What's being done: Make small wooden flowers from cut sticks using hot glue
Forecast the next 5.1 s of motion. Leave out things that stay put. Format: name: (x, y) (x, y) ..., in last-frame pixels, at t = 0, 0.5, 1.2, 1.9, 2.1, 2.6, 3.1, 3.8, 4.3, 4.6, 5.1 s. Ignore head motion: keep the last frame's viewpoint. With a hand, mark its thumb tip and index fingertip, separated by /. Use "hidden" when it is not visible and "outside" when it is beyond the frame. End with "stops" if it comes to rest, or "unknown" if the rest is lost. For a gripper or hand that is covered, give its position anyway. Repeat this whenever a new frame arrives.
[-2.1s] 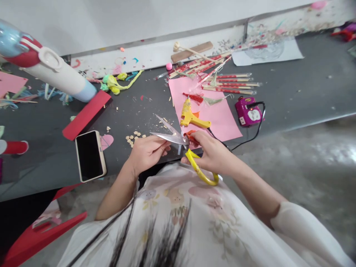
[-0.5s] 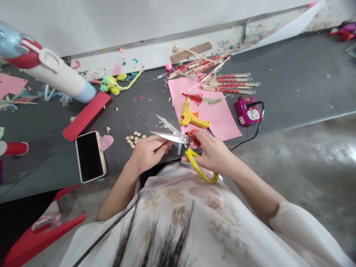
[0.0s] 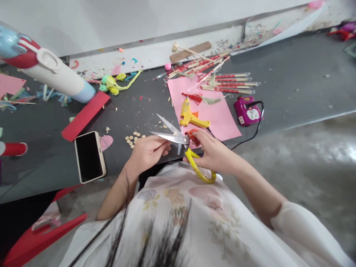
left hand: (169, 142)/(170, 150) (168, 143)/(169, 152) (166, 139)/(168, 145) (167, 142)/(167, 151) (166, 141)/(166, 150) (166, 138)/(167, 144) (167, 140)/(170, 147) (169, 139)/(169, 143) (166, 139)/(169, 143) (166, 136)/(168, 145) (165, 142)/(164, 151)
right hand: (185, 157)/(193, 146) (184, 157)/(196, 148) (183, 155)/(194, 147) (181, 155)/(195, 148) (182, 157)/(196, 149) (182, 157)/(194, 147) (182, 156)/(194, 148) (182, 154)/(194, 148) (181, 157)/(192, 151) (179, 155)/(190, 151) (178, 160)/(188, 147)

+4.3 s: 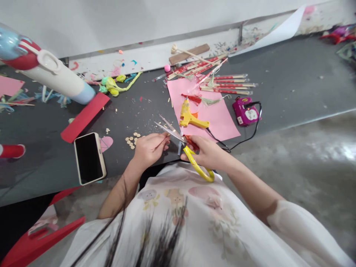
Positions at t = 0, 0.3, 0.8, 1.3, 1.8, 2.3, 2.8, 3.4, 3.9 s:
left hand: (167, 139)/(169, 144) (167, 137)/(168, 145) (166, 142)/(164, 151) (164, 144)/(167, 148) (164, 136)/(166, 140) (166, 139)/(168, 148) (163, 140)/(168, 146) (165, 137)/(168, 141) (165, 137)/(169, 144)
right hand: (181, 157)/(193, 151) (180, 156)/(190, 151) (179, 160)/(188, 147) (179, 159)/(193, 148) (179, 152)/(192, 144) (181, 155)/(191, 141) (181, 153)/(195, 145) (180, 155)/(192, 146) (179, 157)/(190, 145)

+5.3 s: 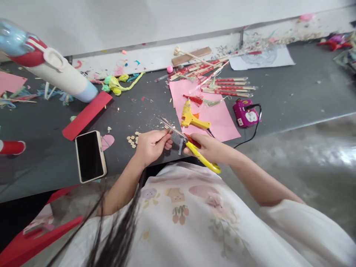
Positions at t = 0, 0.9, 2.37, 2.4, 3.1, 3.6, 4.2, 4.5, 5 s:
left hand: (171, 134)/(174, 137) (165, 137)/(169, 142) (161, 137)/(165, 144) (161, 137)/(165, 145) (166, 139)/(166, 150) (166, 138)/(166, 136) (162, 138)/(165, 140) (160, 140)/(163, 148) (160, 141)/(163, 150)
right hand: (182, 151)/(195, 148) (180, 153)/(187, 138) (182, 154)/(192, 147) (182, 154)/(191, 146) (186, 154)/(194, 147) (186, 151)/(195, 148) (182, 152)/(193, 146) (184, 156)/(191, 145) (188, 157)/(194, 148)

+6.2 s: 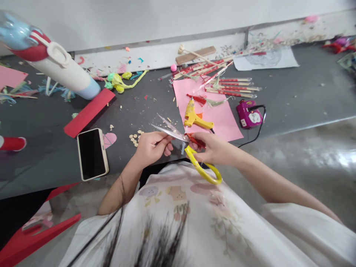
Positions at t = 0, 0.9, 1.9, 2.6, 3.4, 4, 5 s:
left hand: (172, 137)/(171, 150) (175, 145)/(176, 151) (167, 139)/(173, 143) (170, 144)/(177, 147) (174, 141)/(173, 141) (173, 142)/(174, 151) (174, 149)/(178, 154)
right hand: (189, 156)/(196, 149) (192, 161)/(195, 149) (191, 156)/(201, 146) (193, 159)/(200, 148) (193, 156)/(203, 148) (191, 159)/(201, 147) (194, 162)/(199, 148)

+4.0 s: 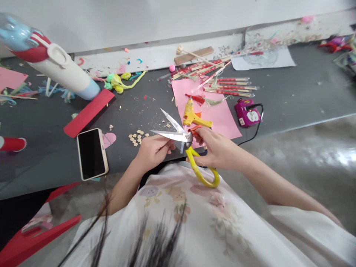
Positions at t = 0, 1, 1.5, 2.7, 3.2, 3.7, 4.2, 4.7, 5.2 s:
scissors with yellow and red handles: (190, 144) (190, 149) (191, 149) (189, 145) (192, 125) (200, 124) (200, 126) (193, 113) (180, 113)
short wooden stick: hidden hidden hidden (173, 135) (173, 135) (165, 128) (169, 127) (171, 136) (174, 139)
left hand: (171, 140)/(173, 149) (173, 147)/(177, 152) (176, 143)/(177, 153) (176, 137)/(176, 149) (176, 135)/(178, 140) (170, 129)/(170, 129) (171, 129)/(174, 126) (176, 128)/(182, 135) (174, 129)/(180, 137)
right hand: (190, 157)/(199, 146) (193, 160)/(198, 147) (193, 160)/(199, 148) (188, 157)/(197, 150) (187, 138)/(198, 142) (195, 134)/(206, 132) (196, 139)/(208, 134) (185, 130)/(190, 124) (176, 131)/(178, 122)

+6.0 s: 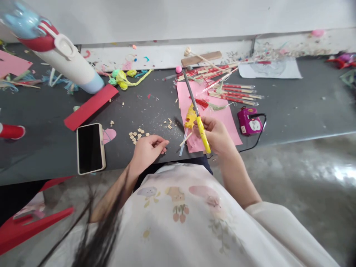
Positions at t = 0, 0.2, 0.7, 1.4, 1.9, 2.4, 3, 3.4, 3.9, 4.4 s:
scissors with yellow and red handles: (199, 118) (198, 119) (197, 121) (195, 121) (206, 120) (227, 123) (223, 119) stops
short wooden stick: (186, 139) (186, 140) (185, 142) (184, 141) (184, 144) (183, 145) (182, 144) (180, 142) (170, 131) (171, 133)
left hand: (168, 141)/(166, 146) (165, 139)/(164, 145) (163, 127)/(164, 125) (177, 136)/(178, 138) (184, 148)/(181, 152) (181, 148)/(179, 153) (180, 150)/(178, 155) (178, 149)/(176, 154) (170, 138)/(167, 144) (170, 139)/(168, 145)
right hand: (189, 130)/(192, 123) (190, 132)/(191, 125) (189, 136)/(190, 126) (188, 134)/(189, 126) (202, 131)/(204, 125) (226, 131)/(231, 129) (223, 128)/(227, 124) (223, 129)/(227, 124) (222, 128)/(229, 125) (223, 128)/(230, 123)

